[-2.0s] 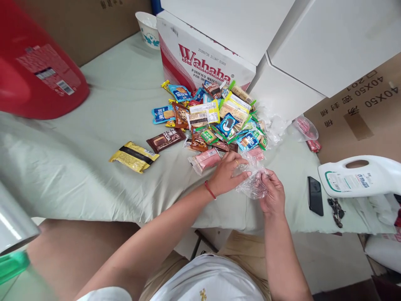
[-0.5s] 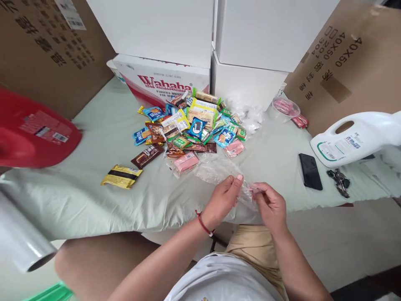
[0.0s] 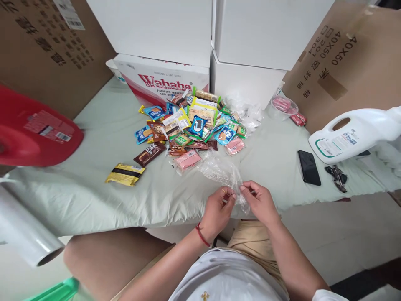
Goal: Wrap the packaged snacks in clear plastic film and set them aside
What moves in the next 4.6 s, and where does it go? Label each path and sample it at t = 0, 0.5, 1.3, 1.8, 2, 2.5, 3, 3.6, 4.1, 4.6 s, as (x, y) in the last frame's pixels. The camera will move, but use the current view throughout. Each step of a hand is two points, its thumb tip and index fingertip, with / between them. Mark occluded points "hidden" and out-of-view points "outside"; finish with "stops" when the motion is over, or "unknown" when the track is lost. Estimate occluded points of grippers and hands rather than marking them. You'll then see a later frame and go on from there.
clear plastic film sheet: (226, 176) (218, 198) (220, 192) (228, 193) (232, 192) (228, 190) (229, 199) (228, 195) (225, 196) (224, 197)
pink snack packet: (235, 146) (235, 146) (235, 146) (235, 146) (235, 146) (232, 147) (233, 171) (220, 181) (217, 183) (217, 183)
pink snack packet: (187, 160) (187, 160) (187, 160) (187, 160) (187, 160) (187, 160) (187, 160) (187, 160) (179, 159) (185, 157)
left hand: (235, 195)/(235, 199) (180, 226)/(176, 221) (187, 179)/(186, 190) (215, 184)/(216, 176) (212, 181)/(209, 166) (214, 185)/(212, 169) (210, 181)/(212, 168) (205, 188)/(203, 170) (209, 194)/(198, 169) (210, 198)/(199, 169)
right hand: (240, 186)/(239, 190) (247, 194)/(245, 192) (243, 169)/(244, 174) (244, 170)/(243, 173) (259, 175)/(258, 178) (238, 152)/(229, 143) (236, 175)/(231, 165) (230, 188)/(224, 173) (189, 167)/(182, 152) (194, 159)/(190, 154)

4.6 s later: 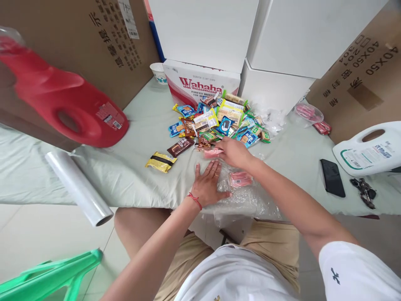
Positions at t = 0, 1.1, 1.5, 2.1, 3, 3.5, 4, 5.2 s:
pink snack packet: (213, 152) (240, 186) (239, 185) (236, 181) (236, 182) (240, 182) (240, 182) (241, 185)
left hand: (231, 193)/(222, 165) (229, 190)/(221, 164) (229, 190)/(222, 164) (230, 191)/(222, 164) (229, 190)/(221, 164) (229, 194)/(227, 172) (230, 193)/(218, 164) (227, 195)/(226, 176)
right hand: (221, 155)/(217, 149) (249, 191)/(242, 183) (242, 195)/(239, 178) (244, 184)/(237, 172) (241, 191)/(235, 175) (235, 164)/(234, 159) (240, 163)/(236, 164) (258, 205)/(248, 201)

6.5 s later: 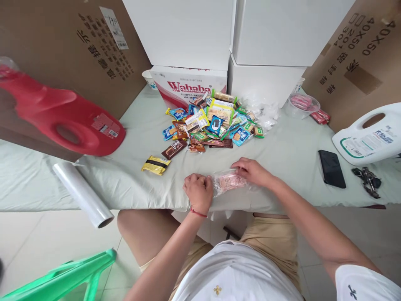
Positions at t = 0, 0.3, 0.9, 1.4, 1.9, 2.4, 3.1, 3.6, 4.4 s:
clear plastic film sheet: (231, 182) (238, 179) (233, 181) (238, 178) (244, 175) (241, 175) (245, 176) stops
pink snack packet: (230, 182) (233, 180) (230, 181) (228, 183) (232, 182) (228, 180) (236, 180) stops
pink snack packet: (230, 182) (233, 180) (230, 181) (228, 183) (232, 182) (228, 180) (236, 180) stops
left hand: (209, 177)/(210, 184) (210, 179)/(210, 183) (209, 179)/(205, 175) (207, 182)/(206, 186) (227, 179)/(218, 173) (227, 184)/(216, 166) (230, 186)/(228, 176) (230, 186)/(232, 175) (229, 186)/(232, 175)
right hand: (238, 170)/(232, 169) (255, 165)/(252, 151) (253, 176)/(246, 172) (223, 188)/(219, 183) (229, 189)/(225, 169) (230, 184)/(224, 176) (268, 166)/(269, 161) (259, 163)/(262, 165) (266, 156)/(264, 159)

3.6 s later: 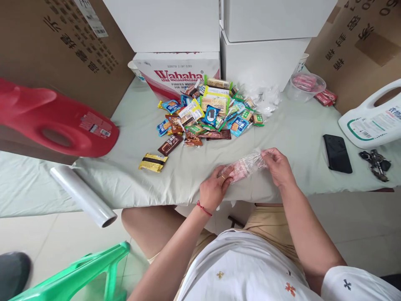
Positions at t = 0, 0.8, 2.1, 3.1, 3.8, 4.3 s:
clear plastic film sheet: (244, 166) (245, 165) (246, 163) (244, 165) (231, 169) (236, 169)
left hand: (230, 179)/(232, 167) (229, 179)/(231, 167) (228, 178)/(230, 168) (229, 178)/(231, 168) (222, 181)/(219, 163) (232, 172)/(232, 161)
right hand: (259, 153)/(262, 155) (266, 145)/(264, 149) (269, 157)/(271, 158) (258, 150)/(262, 152) (229, 183)/(220, 173) (231, 201)/(224, 186)

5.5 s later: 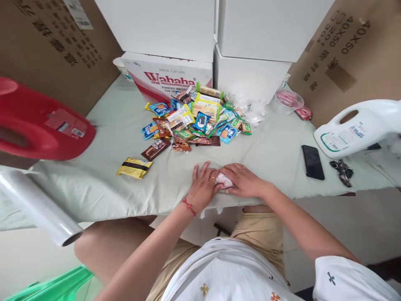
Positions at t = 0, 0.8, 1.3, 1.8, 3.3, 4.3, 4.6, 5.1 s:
clear plastic film sheet: (224, 180) (225, 180) (246, 208) (322, 98) (304, 98) stops
pink snack packet: (224, 180) (225, 180) (246, 208) (322, 98) (304, 98) stops
pink snack packet: (224, 180) (225, 180) (246, 208) (322, 98) (304, 98) stops
clear plastic film sheet: hidden hidden hidden hidden (229, 185) (235, 184) (238, 183) (242, 185)
left hand: (221, 184)/(220, 172) (222, 201)/(217, 166) (243, 218)/(251, 201) (196, 184)/(191, 181) (228, 190)/(226, 194) (233, 185)/(227, 190) (230, 186)/(227, 191) (228, 191)/(218, 179)
right hand: (225, 190)/(219, 172) (234, 188)/(227, 172) (255, 209)/(248, 198) (328, 104)/(313, 119) (232, 196)/(230, 185) (239, 196)/(235, 194) (252, 191)/(246, 183) (253, 180)/(251, 179)

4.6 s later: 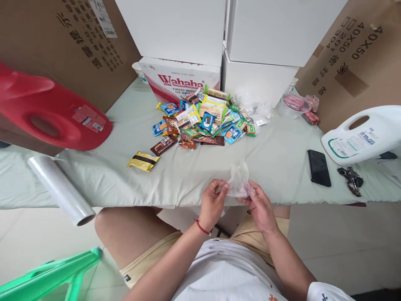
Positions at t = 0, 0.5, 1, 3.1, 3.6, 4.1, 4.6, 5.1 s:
clear plastic film sheet: (238, 181) (243, 184) (241, 192) (222, 181) (222, 182) (228, 183) (224, 170) (228, 180)
left hand: (230, 184)/(227, 188) (227, 189)/(219, 177) (233, 176)/(229, 186) (199, 173)/(198, 183) (198, 172)/(196, 183) (213, 159)/(213, 164) (234, 170)/(230, 174) (209, 164)/(206, 171)
right hand: (252, 190)/(247, 183) (253, 179)/(251, 179) (251, 183)/(249, 181) unknown

